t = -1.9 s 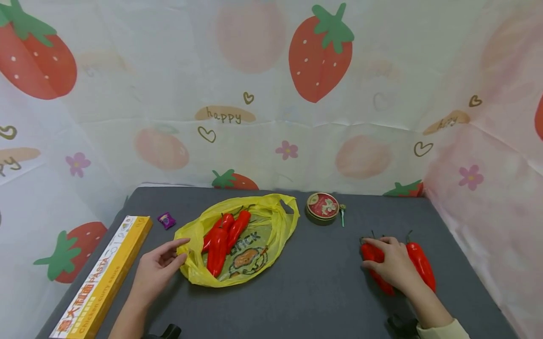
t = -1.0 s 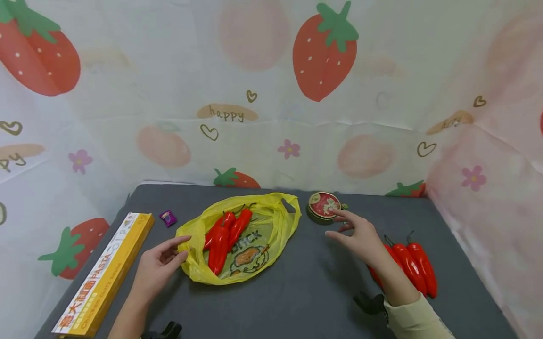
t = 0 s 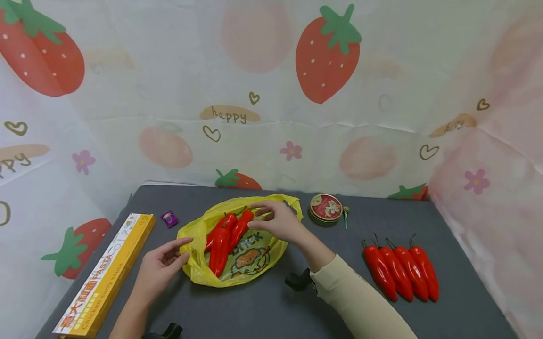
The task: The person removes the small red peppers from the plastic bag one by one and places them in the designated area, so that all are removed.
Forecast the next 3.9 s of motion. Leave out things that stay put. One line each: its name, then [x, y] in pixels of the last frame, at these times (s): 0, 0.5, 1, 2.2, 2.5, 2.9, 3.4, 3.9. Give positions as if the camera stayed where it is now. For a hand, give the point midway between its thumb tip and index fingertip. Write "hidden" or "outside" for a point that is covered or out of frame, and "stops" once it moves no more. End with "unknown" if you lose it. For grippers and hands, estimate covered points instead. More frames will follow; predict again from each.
small red pepper: [220, 253] [220, 253] [220, 254] [221, 252] [239, 241] [267, 236] [306, 236] [340, 253]
right hand: [248, 212] [226, 218] [217, 225] [216, 222] [230, 208] [257, 207] [292, 213] [324, 229]

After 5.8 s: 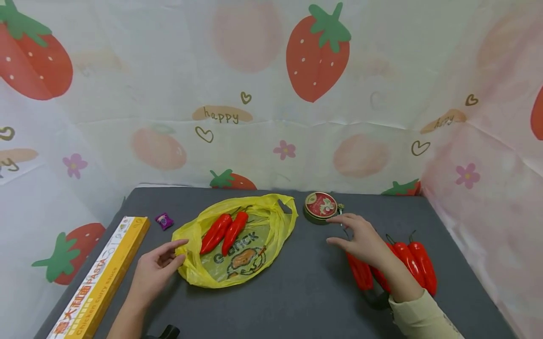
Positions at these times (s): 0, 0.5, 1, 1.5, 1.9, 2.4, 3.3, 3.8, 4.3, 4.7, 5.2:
small red pepper: [234, 232] [234, 232] [234, 232] [234, 232] [234, 232] [231, 234] [248, 237] [271, 243] [304, 248] [328, 261] [342, 271]
right hand: [321, 227] [292, 219] [261, 210] [236, 210] [232, 213] [233, 219] [242, 218] [260, 219] [290, 227] [310, 238] [322, 247]

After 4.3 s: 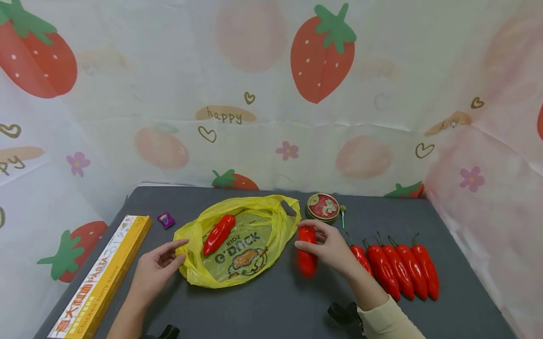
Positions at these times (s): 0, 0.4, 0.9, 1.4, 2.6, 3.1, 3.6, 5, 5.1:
small red pepper: [307, 250] [330, 264] [344, 274] [348, 275] [347, 271] stops
right hand: [292, 229] [312, 239] [324, 248] [331, 248] [293, 225] [266, 222] [239, 223] [220, 224] [220, 223]

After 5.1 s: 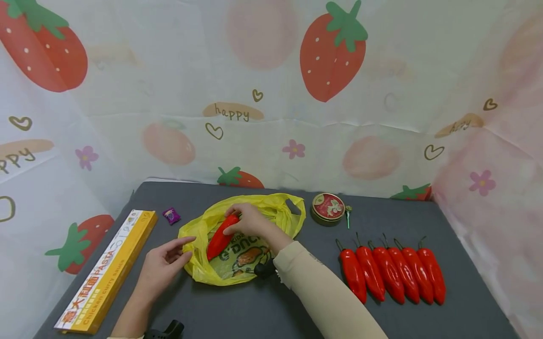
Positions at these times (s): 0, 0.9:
small red pepper: [222, 237] [268, 237]
right hand: [224, 220] [267, 211]

